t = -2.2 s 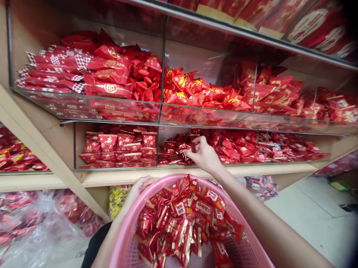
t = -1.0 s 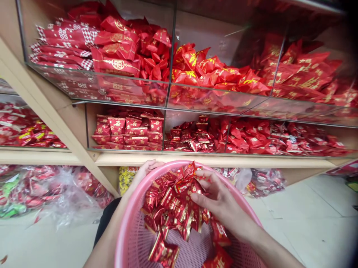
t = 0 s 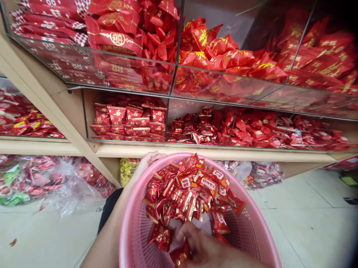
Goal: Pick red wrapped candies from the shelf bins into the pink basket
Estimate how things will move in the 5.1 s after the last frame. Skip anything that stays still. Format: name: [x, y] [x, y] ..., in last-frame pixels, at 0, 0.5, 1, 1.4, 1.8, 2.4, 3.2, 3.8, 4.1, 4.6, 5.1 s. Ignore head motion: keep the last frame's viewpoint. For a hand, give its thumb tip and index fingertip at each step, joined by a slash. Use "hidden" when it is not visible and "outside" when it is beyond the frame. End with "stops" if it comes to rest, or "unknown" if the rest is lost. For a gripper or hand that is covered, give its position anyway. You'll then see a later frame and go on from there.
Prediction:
pink plastic basket: [196, 226] [194, 227] [195, 227] [196, 228] [197, 228] [198, 226] [197, 226] [195, 223] [193, 221] [192, 215] [192, 211]
red and gold wrapped candy: [181, 255] [189, 244] [193, 251] [191, 254] [178, 253] [165, 242] [156, 232] [161, 227] hidden hidden hidden
right hand: outside/[182, 245] outside/[185, 237] [196, 241]/[188, 246] [190, 245]/[184, 239] [189, 267]/[169, 223] [164, 250]/[161, 236] [159, 243]/[155, 223] [159, 240]/[167, 227] [192, 144]/[189, 144] [192, 128]/[190, 124] [193, 119]/[190, 122]

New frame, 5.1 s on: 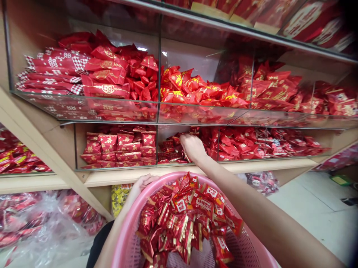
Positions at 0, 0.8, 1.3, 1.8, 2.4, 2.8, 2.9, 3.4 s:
pink plastic basket: [191, 241] [191, 251] [190, 251] [191, 253] [192, 256] stops
red and gold wrapped candy: hidden [198, 184] [184, 201] [181, 209] [192, 220] [194, 233] [196, 239] outside
right hand: [183, 140]/[180, 142] [203, 174]/[198, 177] [187, 220]/[187, 186] [186, 219]/[184, 209] [196, 216]/[198, 219] [198, 220]/[197, 226] [198, 226]/[195, 230] outside

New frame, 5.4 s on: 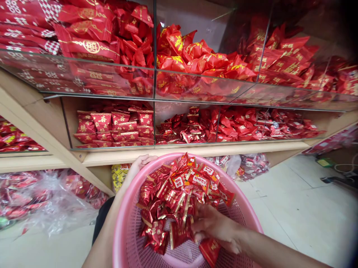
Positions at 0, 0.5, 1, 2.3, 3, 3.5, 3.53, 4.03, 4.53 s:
pink plastic basket: hidden hidden [186, 222] [185, 213] [185, 209] [185, 211] [186, 211] [185, 215] [182, 219]
red and gold wrapped candy: hidden hidden hidden hidden hidden [174, 129] [175, 128] [195, 158] [211, 174]
right hand: [190, 234]/[181, 214] [185, 237]/[181, 223] [171, 223]/[172, 214] [194, 231]/[198, 234] [172, 135]/[178, 135] [175, 123]/[175, 125] [176, 122]/[177, 124] [200, 143]/[200, 147] [209, 176]/[208, 169]

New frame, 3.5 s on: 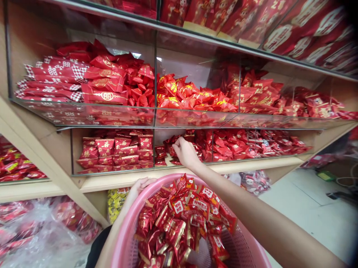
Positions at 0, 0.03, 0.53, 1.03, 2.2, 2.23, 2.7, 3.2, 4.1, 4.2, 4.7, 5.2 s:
pink plastic basket: [188, 242] [188, 242] [188, 247] [185, 252] hidden hidden [191, 258] [192, 258] [190, 253] [190, 252] [186, 235] [183, 229]
red and gold wrapped candy: [173, 151] [174, 150] [194, 182] [210, 198] outside outside outside outside outside outside hidden hidden
right hand: [174, 146]/[174, 148] [175, 144]/[176, 147] [198, 167]/[199, 170] [209, 201]/[208, 193] outside outside outside/[183, 267] outside/[185, 261] outside outside [194, 150]/[191, 149] [170, 149]/[177, 141]

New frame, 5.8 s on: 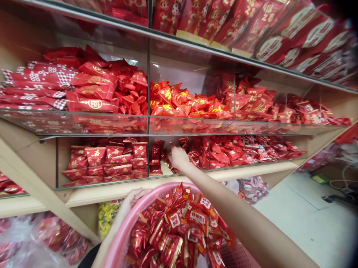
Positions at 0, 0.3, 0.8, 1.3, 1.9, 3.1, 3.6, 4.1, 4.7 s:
pink plastic basket: [180, 247] [181, 249] [183, 259] [184, 263] [181, 267] outside outside [182, 266] [182, 258]
red and gold wrapped candy: hidden hidden [157, 156] [157, 195] [155, 201] outside hidden hidden hidden
left hand: [143, 190]/[151, 186] [144, 189]/[151, 186] [143, 191]/[152, 190] [144, 190]/[153, 189] [148, 198]/[151, 195] [142, 190]/[151, 196] stops
right hand: [169, 154]/[171, 149] [169, 153]/[168, 150] [159, 157]/[157, 159] [177, 202]/[166, 204] [174, 210]/[165, 211] [179, 255]/outside unknown

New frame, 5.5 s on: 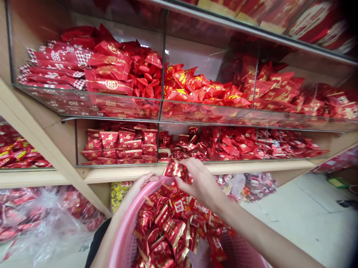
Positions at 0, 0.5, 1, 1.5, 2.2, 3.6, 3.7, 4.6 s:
pink plastic basket: [186, 243] [187, 241] [188, 243] [188, 243] [188, 250] [190, 248] [191, 247] [187, 240]
red and gold wrapped candy: [177, 170] [160, 186] [160, 188] [163, 186] outside [172, 263] [172, 262] [171, 251]
right hand: [179, 178]/[177, 166] [163, 190]/[160, 178] [165, 177]/[168, 182] [170, 179]/[177, 188] [183, 262]/outside [180, 251]/[188, 262] [179, 247]/[186, 259] unknown

